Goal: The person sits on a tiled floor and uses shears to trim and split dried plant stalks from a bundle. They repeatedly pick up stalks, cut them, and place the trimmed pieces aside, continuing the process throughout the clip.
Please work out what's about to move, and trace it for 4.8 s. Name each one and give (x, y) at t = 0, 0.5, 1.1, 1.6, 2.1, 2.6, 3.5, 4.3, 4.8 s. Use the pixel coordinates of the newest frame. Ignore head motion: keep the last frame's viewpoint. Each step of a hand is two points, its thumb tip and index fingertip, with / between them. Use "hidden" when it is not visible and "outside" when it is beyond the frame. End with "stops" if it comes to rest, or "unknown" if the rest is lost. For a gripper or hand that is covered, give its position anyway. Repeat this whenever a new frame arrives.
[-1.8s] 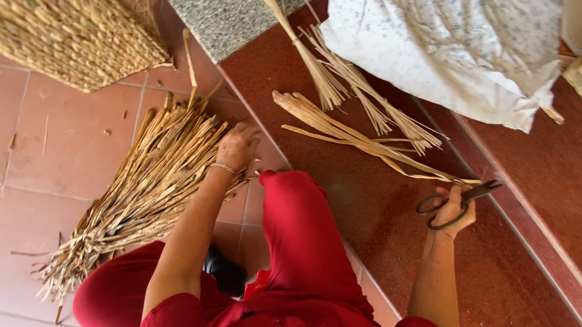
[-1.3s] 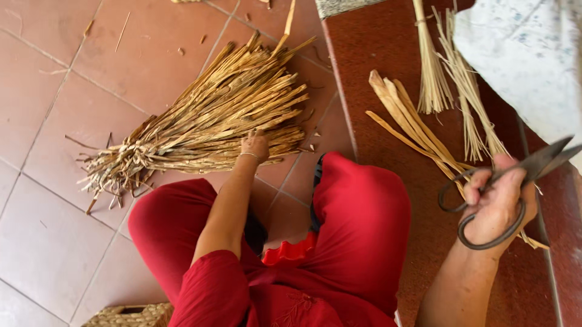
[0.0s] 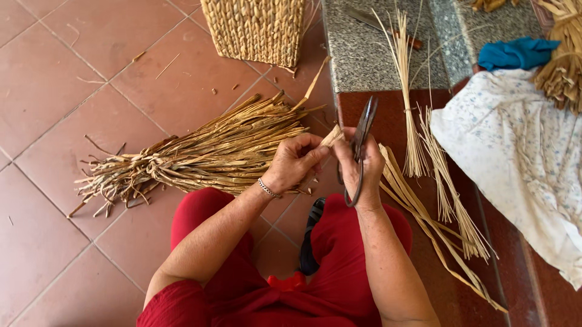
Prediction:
black metal shears: (359, 145) (328, 160) (328, 161) (341, 153) (367, 142) (304, 212) (335, 151) (419, 150) (488, 293)
single dried stalk: (331, 138) (310, 126) (302, 150) (302, 164) (317, 138) (243, 145) (263, 135) (344, 144) (426, 223)
left hand: (326, 150)/(327, 147) (307, 130)/(310, 130) (311, 134)/(314, 136) (318, 143)/(318, 145) (296, 133)/(312, 152) (201, 86)/(220, 84) (273, 115)/(273, 130) (297, 159)/(293, 155) (349, 158)/(366, 155)
right hand: (339, 141)/(341, 133) (321, 151)/(314, 142) (325, 154)/(315, 152) (337, 140)/(328, 152) (352, 132)/(345, 136) (299, 212)/(302, 211) (334, 138)/(318, 146) (414, 133)/(406, 138) (497, 279)/(491, 277)

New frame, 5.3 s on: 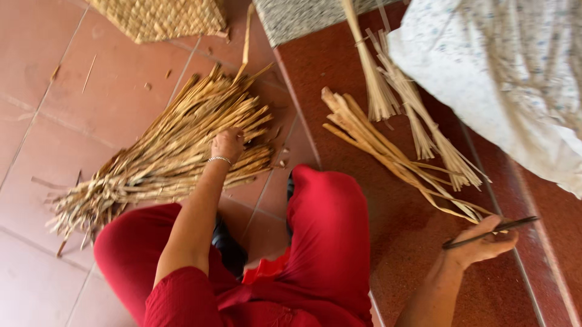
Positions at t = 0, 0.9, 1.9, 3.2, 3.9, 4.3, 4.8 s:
black metal shears: (491, 233) (496, 220) (386, 159) (387, 173) (386, 173) (388, 172) (386, 163)
large tied bundle of dried stalks: (173, 150) (173, 150) (172, 146) (159, 151) stops
straight knife with light wooden handle: hidden hidden hidden hidden (281, 13) (311, 27) (311, 34)
left hand: (244, 134)/(245, 134) (232, 171)/(235, 161) (217, 129)/(216, 132) (243, 124)/(240, 119) (324, 65)/(327, 63) (328, 86)/(343, 70) (226, 109)/(222, 102)
right hand: (504, 218)/(510, 219) (495, 209)/(499, 208) (391, 155)/(379, 143) (380, 178)/(376, 160) (379, 175)/(376, 161) (380, 176)/(377, 159) (382, 169)/(376, 149)

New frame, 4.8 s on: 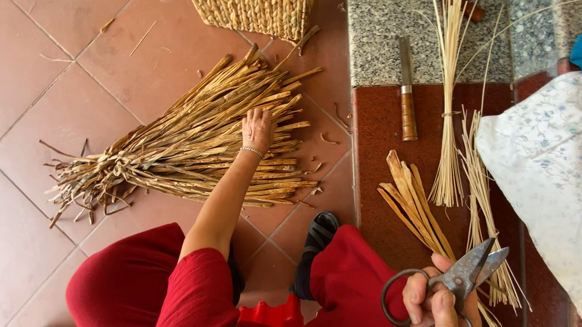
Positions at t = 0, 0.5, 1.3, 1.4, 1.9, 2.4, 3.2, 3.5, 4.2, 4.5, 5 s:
black metal shears: (452, 282) (430, 262) (328, 240) (312, 229) (286, 238) (293, 216) (321, 189) (377, 194) (282, 256) (280, 247) (326, 196)
single dried stalk: hidden (281, 165) (281, 221) (268, 199) (243, 226) (240, 226) (256, 210) (274, 184) (154, 161) (156, 190) (231, 175)
left hand: (272, 123)/(271, 115) (337, 153)/(335, 148) (285, 231)/(289, 211) (273, 209)/(280, 191) (263, 188)/(262, 183) (261, 187)/(266, 182) (285, 203)/(281, 182) (271, 188)/(285, 184) (66, 102)/(91, 85) (112, 113)/(129, 98) (223, 182)/(236, 178)
right hand: (447, 290)/(440, 255) (427, 254)/(418, 227) (297, 232)/(296, 216) (289, 231)/(288, 189) (267, 251)/(269, 190) (280, 220)/(278, 184) (298, 188)/(301, 180) (356, 178)/(347, 175) (287, 268)/(291, 259) (263, 266)/(279, 249) (318, 196)/(306, 170)

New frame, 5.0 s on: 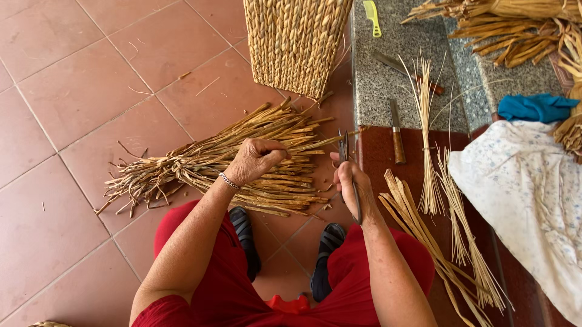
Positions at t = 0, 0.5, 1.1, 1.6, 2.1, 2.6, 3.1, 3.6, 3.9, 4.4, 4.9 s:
black metal shears: (347, 171) (347, 172) (344, 174) (341, 174) (326, 182) (328, 185) (365, 166) (387, 162) (495, 230) outside outside
single dried stalk: (286, 150) (289, 152) (293, 152) (258, 150) (271, 165) (286, 160) (263, 188) (333, 168) (362, 179) (426, 241) hidden
left hand: (282, 152)/(288, 154) (281, 153)/(288, 157) (286, 155)/(292, 159) (272, 146)/(276, 153) (308, 155)/(310, 150) (308, 155)/(307, 156) (321, 173)/(321, 171) (318, 181)/(319, 175) (272, 169)/(275, 164) (354, 163)/(362, 164) (353, 176)/(360, 167)
right hand: (344, 163)/(332, 158) (348, 165)/(329, 164) (350, 163)/(330, 176) (346, 159)/(328, 177) (319, 177)/(317, 181) (327, 180)/(311, 174) (376, 149)/(346, 162) (368, 155)/(365, 160) (493, 208)/(490, 210) outside outside

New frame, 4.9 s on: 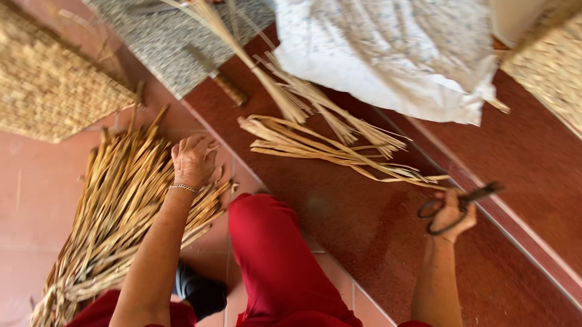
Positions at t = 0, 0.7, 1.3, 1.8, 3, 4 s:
black metal shears: (457, 203) (393, 166) (242, 137) (190, 153) (154, 197) (150, 203)
single dried stalk: hidden hidden (171, 200) (171, 188) (124, 220) (131, 227)
left hand: (215, 153)/(214, 140) (188, 208)/(176, 191) (195, 162)/(189, 158) (179, 194)/(174, 182) (100, 186)/(107, 182) (100, 188)/(115, 187)
right hand: (451, 189)/(452, 189) (405, 154)/(395, 145) (241, 129)/(229, 130) (170, 168)/(176, 159) (126, 204)/(138, 181) (125, 212)/(140, 189)

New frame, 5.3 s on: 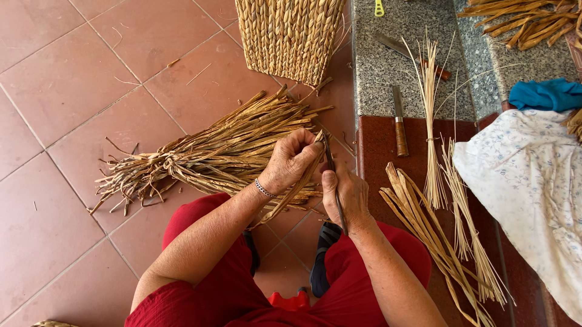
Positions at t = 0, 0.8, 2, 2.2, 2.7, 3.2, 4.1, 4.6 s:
black metal shears: (334, 177) (351, 166) (372, 162) (364, 164) (371, 161) (324, 168) (485, 306) outside
single dried stalk: (296, 186) (308, 175) (264, 116) (287, 134) (294, 137) (322, 129) (480, 276) hidden
left hand: (318, 145)/(318, 149) (325, 146)/(328, 144) (266, 112)/(278, 110) (291, 135)/(299, 133) (300, 139)/(306, 134) (311, 137)/(312, 133) (290, 168)/(288, 164) (280, 188)/(285, 184)
right hand: (328, 170)/(326, 169) (333, 165)/(333, 164) (371, 153)/(356, 141) (363, 157)/(348, 143) (367, 149)/(354, 152) (303, 167)/(300, 155) (514, 307)/(503, 295) outside/(474, 311)

